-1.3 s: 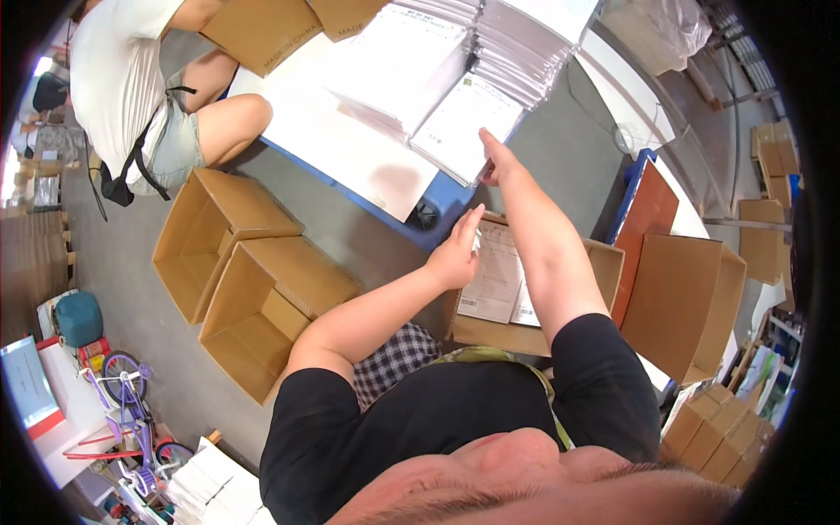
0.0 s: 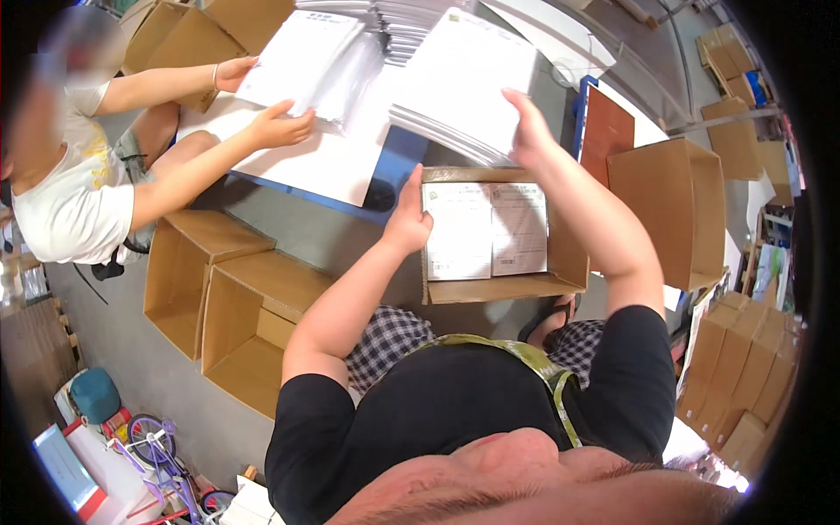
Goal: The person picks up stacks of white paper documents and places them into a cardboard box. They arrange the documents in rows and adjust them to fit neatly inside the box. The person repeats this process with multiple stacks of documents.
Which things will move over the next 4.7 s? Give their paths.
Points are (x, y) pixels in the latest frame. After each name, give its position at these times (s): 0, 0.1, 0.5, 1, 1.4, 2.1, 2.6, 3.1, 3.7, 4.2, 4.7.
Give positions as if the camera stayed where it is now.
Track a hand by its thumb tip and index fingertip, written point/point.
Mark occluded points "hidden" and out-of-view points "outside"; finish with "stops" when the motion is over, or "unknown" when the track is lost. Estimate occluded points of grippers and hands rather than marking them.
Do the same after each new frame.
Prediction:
stack of white printed documents: (466, 81) (514, 116) (501, 249) (456, 230) (455, 229) (487, 227) (522, 228) stops
left hand: (425, 213)/(418, 167) (427, 213)/(417, 168) (417, 208)/(407, 170) (418, 205)/(407, 169) (418, 206)/(404, 170) (446, 224)/(453, 201) (481, 236)/(483, 231) (491, 234)/(495, 224) (486, 241)/(494, 228) (447, 249)/(457, 223) (442, 236)/(453, 208)
right hand: (505, 91)/(486, 96) (561, 136)/(533, 140) (531, 244)/(510, 251) (476, 240)/(471, 231) (478, 226)/(476, 221) (493, 224)/(493, 210) (530, 221)/(533, 211) (531, 228)/(547, 206) (520, 225)/(526, 189) (472, 217)/(483, 211) (479, 217)/(488, 214)

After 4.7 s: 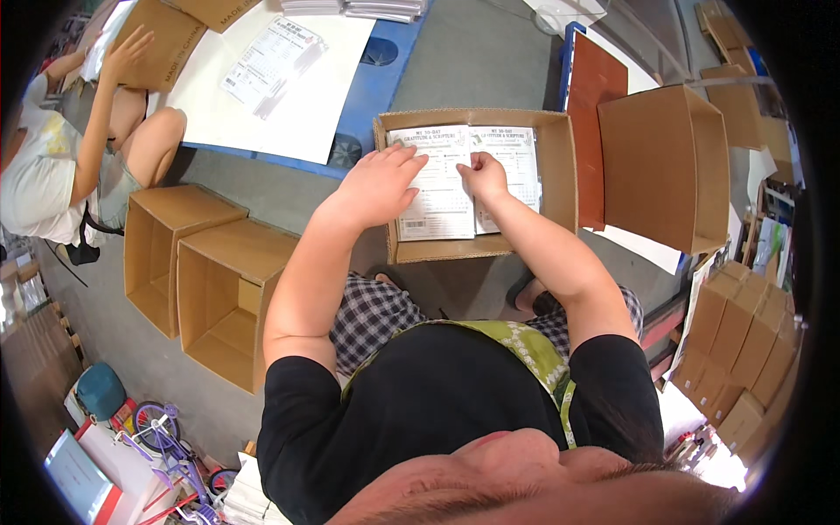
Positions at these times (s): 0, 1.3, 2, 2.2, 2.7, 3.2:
open cardboard box: (475, 184) (475, 184) (475, 182) (474, 176) (467, 141) (479, 126)
stack of white printed documents: (507, 176) (501, 175) (503, 176) (500, 173) (493, 126) (498, 101)
left hand: (411, 189)/(421, 157) (400, 191)/(413, 156) (402, 226)/(372, 240) (396, 227)/(373, 236) (419, 244)/(421, 248) (422, 149)/(451, 127)
right hand: (457, 167)/(468, 164) (461, 203)/(453, 153) (561, 181)/(582, 176) (556, 186)/(573, 194) (551, 96)/(562, 99) (539, 156)/(537, 132)

